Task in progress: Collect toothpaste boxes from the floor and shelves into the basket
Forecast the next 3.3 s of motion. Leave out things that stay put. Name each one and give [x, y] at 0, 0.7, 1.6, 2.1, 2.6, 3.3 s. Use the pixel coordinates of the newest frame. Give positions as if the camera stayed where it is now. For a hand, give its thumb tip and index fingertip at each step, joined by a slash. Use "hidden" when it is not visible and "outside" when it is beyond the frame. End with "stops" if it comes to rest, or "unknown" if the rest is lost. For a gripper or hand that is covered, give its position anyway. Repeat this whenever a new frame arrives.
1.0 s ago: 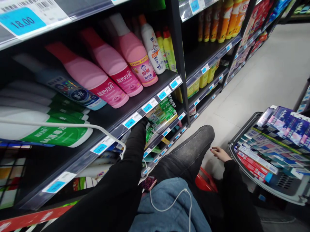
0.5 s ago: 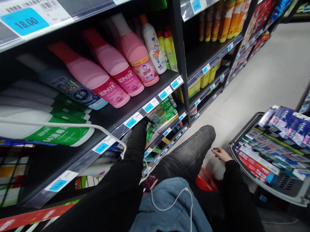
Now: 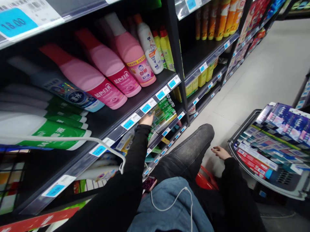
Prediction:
white and yellow toothpaste box: [259, 157] [259, 157] [251, 150] [249, 172] [187, 140] [134, 135]
right hand: [212, 149]/[213, 148] [256, 156]/[259, 154] [259, 158]/[260, 153] [275, 192]/[265, 178] [231, 144]/[233, 132] [222, 154]/[222, 155]

